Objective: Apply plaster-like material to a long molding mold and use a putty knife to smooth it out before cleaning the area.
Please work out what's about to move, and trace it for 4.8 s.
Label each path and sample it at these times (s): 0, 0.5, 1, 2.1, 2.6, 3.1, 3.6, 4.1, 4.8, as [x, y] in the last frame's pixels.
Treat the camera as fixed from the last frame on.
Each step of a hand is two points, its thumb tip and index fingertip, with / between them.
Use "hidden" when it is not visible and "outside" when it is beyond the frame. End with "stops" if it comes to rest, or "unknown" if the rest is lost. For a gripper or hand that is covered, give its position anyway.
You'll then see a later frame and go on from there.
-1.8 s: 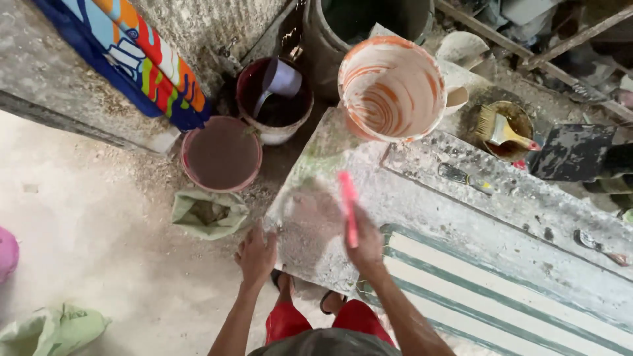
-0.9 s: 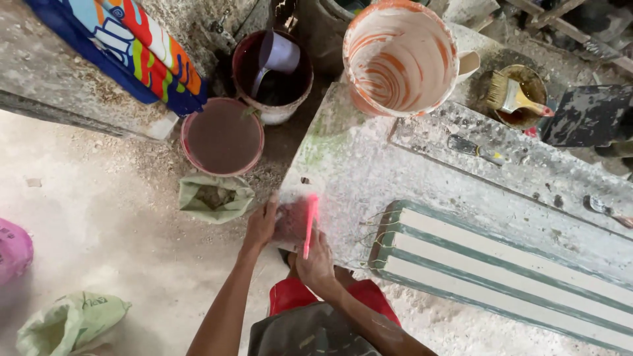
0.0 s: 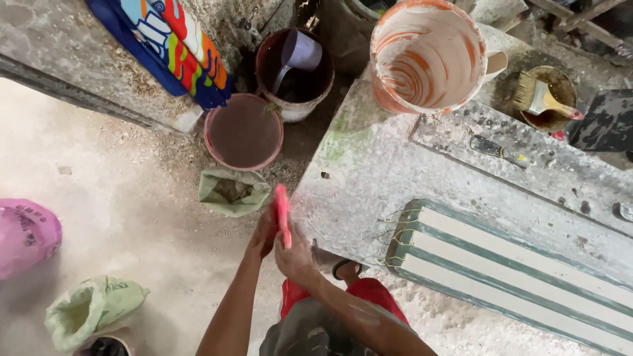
pink hand brush: [282, 212] [460, 263] [407, 215] outside [467, 184] [622, 239] outside [603, 280] [586, 304]
left hand: [270, 199]/[285, 205] [225, 240]/[213, 241] [364, 232]/[351, 212] [400, 255]/[385, 224] [402, 253]/[380, 218] [404, 235]/[386, 202] [537, 277]/[506, 246] [541, 281]/[509, 251] [531, 271]/[513, 251]
right hand: [278, 241]/[286, 219] [459, 273]/[458, 272] [421, 226]/[418, 228] outside [477, 193]/[471, 198] [621, 249]/[612, 250] outside [616, 292]/[608, 287] [600, 317]/[591, 317]

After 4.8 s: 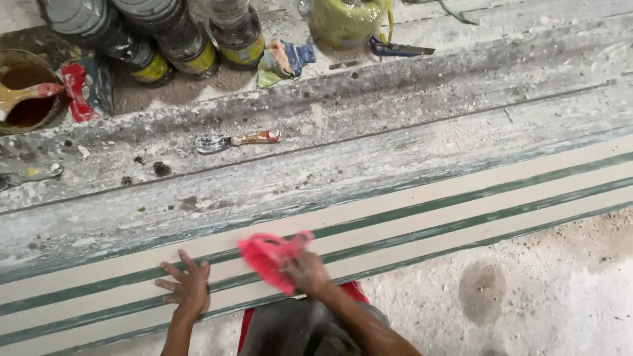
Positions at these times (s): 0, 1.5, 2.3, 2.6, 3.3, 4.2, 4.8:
pink hand brush: [271, 257] [397, 181] [562, 125] [495, 167] [489, 213] outside [611, 121]
left hand: [205, 263]/[180, 254] [385, 288]/[349, 281] [427, 229]/[377, 232] [425, 230]/[379, 232] [418, 245]/[384, 240] [604, 177]/[557, 173] [591, 190]/[549, 178]
right hand: [291, 261]/[294, 261] [414, 185]/[412, 190] [564, 136]/[566, 135] [513, 163]/[508, 166] [510, 211]/[506, 215] outside [625, 126]/[621, 125]

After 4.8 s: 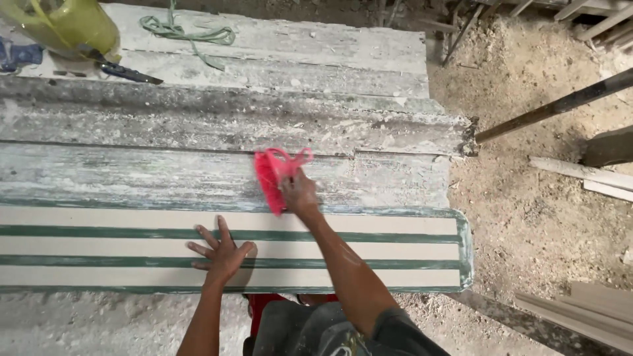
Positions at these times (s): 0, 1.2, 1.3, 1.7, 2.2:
pink hand brush: [277, 173] [472, 177] [441, 178] [516, 232] [506, 270]
right hand: [288, 181]/[296, 181] [467, 181]/[475, 180] [439, 187]/[446, 183] [510, 235]/[517, 238] [508, 279]/[518, 277]

